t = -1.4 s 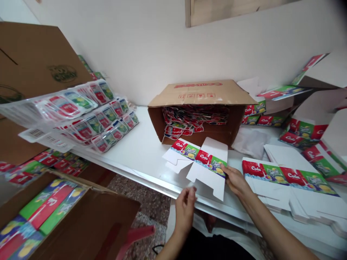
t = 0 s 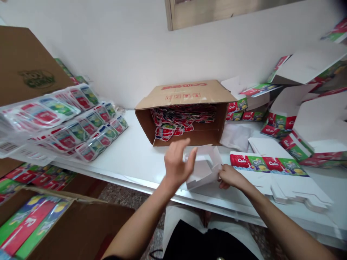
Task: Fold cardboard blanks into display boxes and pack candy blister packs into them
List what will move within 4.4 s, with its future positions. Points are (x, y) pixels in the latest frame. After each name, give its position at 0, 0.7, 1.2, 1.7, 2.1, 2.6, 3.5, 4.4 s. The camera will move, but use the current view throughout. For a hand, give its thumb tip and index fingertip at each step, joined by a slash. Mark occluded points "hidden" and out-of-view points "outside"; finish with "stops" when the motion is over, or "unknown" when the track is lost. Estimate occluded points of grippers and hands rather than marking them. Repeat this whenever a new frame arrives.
Cola/Sprite printed cardboard display box: (203, 170) (206, 161) (203, 161) (205, 167) (204, 169) (206, 173) (206, 176) (254, 178)
left hand: (194, 155)/(192, 146) (206, 183)/(212, 172) (209, 184)/(213, 172) (188, 171)/(183, 160) (195, 163)/(190, 153) (196, 164)/(190, 154) (203, 184)/(187, 164) (218, 188)/(215, 163)
right hand: (217, 176)/(214, 173) (224, 151)/(220, 150) (209, 154)/(216, 148) (210, 159)/(215, 152) (211, 161)/(215, 154) (208, 165)/(204, 156) (206, 172)/(203, 155) (290, 177)/(276, 170)

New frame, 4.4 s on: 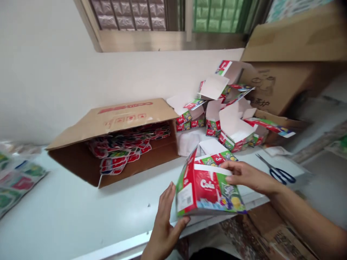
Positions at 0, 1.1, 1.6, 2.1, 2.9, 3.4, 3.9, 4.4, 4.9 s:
Cola/Sprite printed cardboard display box: (209, 188) (264, 123) (264, 123) (264, 123) hidden hidden hidden hidden hidden
Cola/Sprite printed cardboard display box: (217, 159) (217, 159) (216, 170) (177, 189) (159, 195) (170, 207) (174, 188) (170, 194) (171, 187)
left hand: (184, 215)/(175, 188) (182, 206)/(182, 196) (189, 219)/(190, 210) (198, 236)/(173, 193) (139, 197)/(148, 181) (164, 185)/(160, 175) (159, 217)/(165, 208) (164, 213)/(152, 196) (177, 213)/(175, 194)
right hand: (227, 179)/(219, 174) (236, 142)/(236, 136) (213, 201)/(205, 174) (180, 208)/(171, 186) (188, 197)/(179, 178) (196, 187)/(194, 181) (197, 171)/(193, 157) (187, 182)/(185, 180) (186, 178)/(186, 179)

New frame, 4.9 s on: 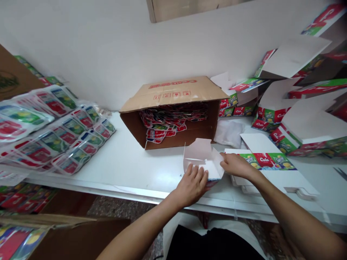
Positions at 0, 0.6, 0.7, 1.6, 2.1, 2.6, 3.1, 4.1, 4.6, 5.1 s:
Cola/Sprite printed cardboard display box: (203, 164) (204, 165) (204, 166) (202, 172) (207, 174) (204, 175) (205, 175) (262, 49) (228, 85) (230, 83)
left hand: (208, 187)/(208, 172) (206, 189)/(212, 177) (206, 189)/(211, 178) (193, 164)/(187, 154) (196, 166)/(188, 153) (203, 186)/(187, 161) (201, 185)/(187, 166) (202, 190)/(196, 173) unknown
right hand: (222, 161)/(220, 162) (210, 157)/(213, 152) (209, 158)/(211, 153) (209, 167)/(212, 157) (206, 155)/(203, 150) (204, 166)/(203, 155) (204, 163)/(204, 154) (271, 40)/(270, 43) (230, 82)/(228, 81) (231, 102)/(231, 98)

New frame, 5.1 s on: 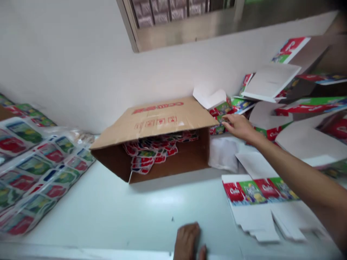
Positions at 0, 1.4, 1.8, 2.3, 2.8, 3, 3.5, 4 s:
Cola/Sprite printed cardboard display box: (260, 191) (200, 228) (190, 193) (207, 210) (205, 203) (203, 199) (203, 202) (207, 209)
left hand: (201, 247)/(202, 230) outside/(212, 241) outside/(171, 233) (198, 247)/(195, 222) (211, 247)/(212, 223) (209, 243)/(213, 223) (215, 250)/(216, 227) (178, 229)/(170, 212)
right hand: (223, 126)/(221, 121) (209, 247)/(202, 204) (223, 215)/(212, 184) (223, 222)/(217, 215) (227, 215)/(224, 226) (231, 196)/(220, 192) (208, 193)/(215, 182) (213, 201)/(217, 188)

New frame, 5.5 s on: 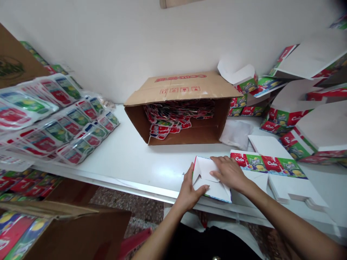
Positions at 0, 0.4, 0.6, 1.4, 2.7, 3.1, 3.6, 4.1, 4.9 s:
Cola/Sprite printed cardboard display box: (211, 180) (213, 181) (213, 182) (220, 183) (264, 64) (270, 60) stops
Cola/Sprite printed cardboard display box: (266, 165) (266, 165) (266, 165) (266, 165) (266, 165) (264, 168) (236, 174) (221, 166) (228, 149)
flat Cola/Sprite printed cardboard blank: hidden hidden hidden hidden hidden hidden hidden (213, 174) (197, 166)
left hand: (206, 187)/(193, 163) (210, 198)/(191, 170) (212, 201)/(192, 172) (213, 213)/(197, 168) (204, 184)/(202, 172) (206, 184)/(208, 177) (214, 169)/(208, 172) (227, 202)/(226, 178) (180, 167)/(180, 169)
right hand: (213, 171)/(211, 159) (213, 173)/(208, 157) (210, 179)/(210, 157) (228, 166)/(219, 153) (275, 61)/(291, 42) (239, 184)/(245, 164) (233, 214)/(227, 175) (217, 188)/(217, 156) (240, 155)/(229, 145)

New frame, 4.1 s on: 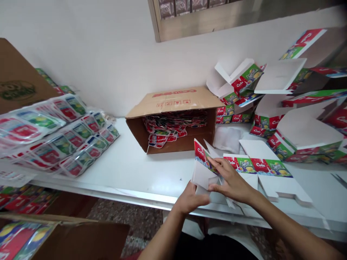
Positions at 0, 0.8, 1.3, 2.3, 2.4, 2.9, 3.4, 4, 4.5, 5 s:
Cola/Sprite printed cardboard display box: (210, 166) (217, 151) (211, 153) (202, 171) (203, 170) (204, 165) (202, 165) (200, 167) (201, 172) (203, 170)
flat Cola/Sprite printed cardboard blank: (203, 172) (191, 169) (181, 162) stops
left hand: (212, 193)/(215, 176) (176, 171)/(177, 174) (221, 185)/(197, 149) (191, 156)/(194, 156) (195, 152)/(196, 150) (210, 191)/(210, 176) (203, 185)/(204, 174) (200, 185)/(203, 175) (193, 162)/(186, 154) (193, 166)/(186, 154)
right hand: (208, 186)/(207, 157) (226, 155)/(217, 147) (223, 157)/(219, 154) (222, 171)/(225, 179) (222, 169)/(224, 176) (221, 166)/(221, 170) (217, 156)/(215, 152) (206, 163)/(211, 158) (209, 167)/(212, 165) (219, 141)/(212, 145)

